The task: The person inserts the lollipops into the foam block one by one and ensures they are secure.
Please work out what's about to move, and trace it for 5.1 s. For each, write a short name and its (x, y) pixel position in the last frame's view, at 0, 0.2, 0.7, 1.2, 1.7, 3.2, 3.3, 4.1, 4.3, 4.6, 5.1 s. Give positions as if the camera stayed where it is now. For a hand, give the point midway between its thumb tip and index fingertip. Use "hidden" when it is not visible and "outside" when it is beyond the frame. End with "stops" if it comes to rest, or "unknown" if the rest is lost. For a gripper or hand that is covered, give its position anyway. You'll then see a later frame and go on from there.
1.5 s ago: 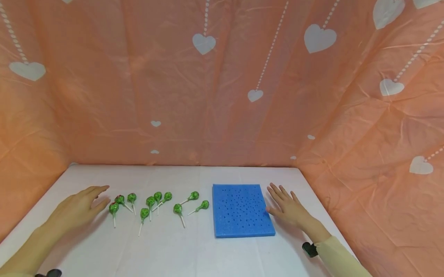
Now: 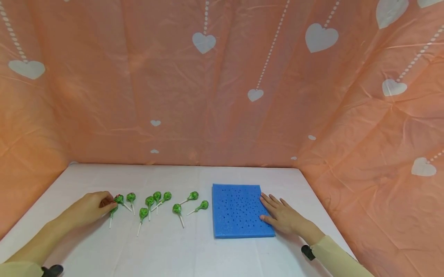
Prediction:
green lollipop: (113, 208) (113, 208) (114, 207) (122, 199) (139, 192) (192, 185) (194, 184) (216, 185) (218, 186) stops
left hand: (113, 207) (113, 206) (112, 202) (119, 197) (135, 191) (187, 185) (191, 185) (212, 185) (215, 185) stops

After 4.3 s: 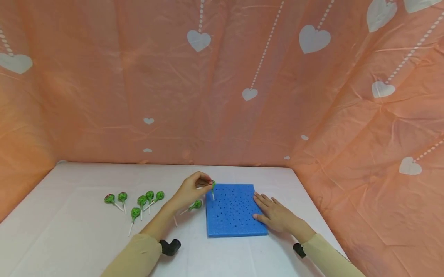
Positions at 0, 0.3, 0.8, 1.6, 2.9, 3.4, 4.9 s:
left hand: (209, 184) (210, 185) (211, 186) (214, 190) (206, 186) (198, 197) (198, 205)

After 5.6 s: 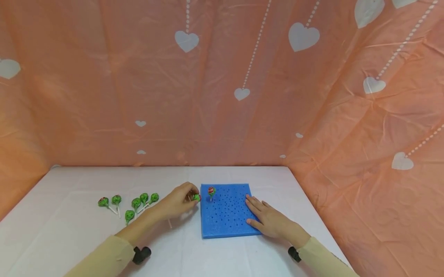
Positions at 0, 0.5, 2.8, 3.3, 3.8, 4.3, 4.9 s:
green lollipop: (196, 198) (201, 187) (220, 184) (220, 186) (220, 189) stops
left hand: (195, 199) (200, 188) (218, 185) (219, 187) stops

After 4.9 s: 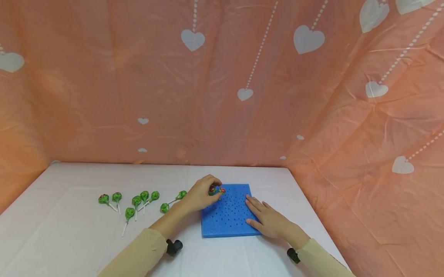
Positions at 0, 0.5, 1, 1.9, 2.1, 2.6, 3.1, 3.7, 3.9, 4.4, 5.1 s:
green lollipop: (164, 208) (164, 208) (164, 208) (164, 208) (166, 209) (166, 209) (166, 208) (168, 203) (169, 201) (177, 195) (193, 189)
left hand: (219, 189) (205, 184) (183, 188) (164, 206) (164, 207) (166, 208) (166, 209) (167, 204) (168, 201) (175, 194) (192, 189)

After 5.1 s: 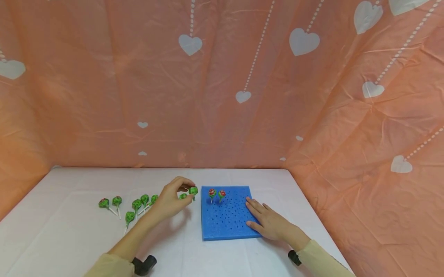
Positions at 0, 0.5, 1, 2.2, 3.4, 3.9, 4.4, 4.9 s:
green lollipop: (193, 191) (208, 190) (220, 190) (230, 189) (229, 191) stops
left hand: (191, 192) (206, 190) (218, 190) (228, 189) (227, 192) (227, 195) (227, 195) (226, 190)

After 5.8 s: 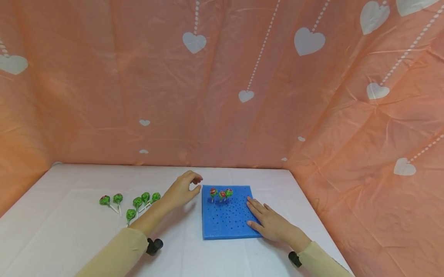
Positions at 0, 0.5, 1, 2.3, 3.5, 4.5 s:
green lollipop: (184, 197) (184, 197) (185, 196) (187, 189) (214, 186) (237, 184)
left hand: (199, 184) (185, 189) (184, 195) (186, 189) (214, 185) (236, 183)

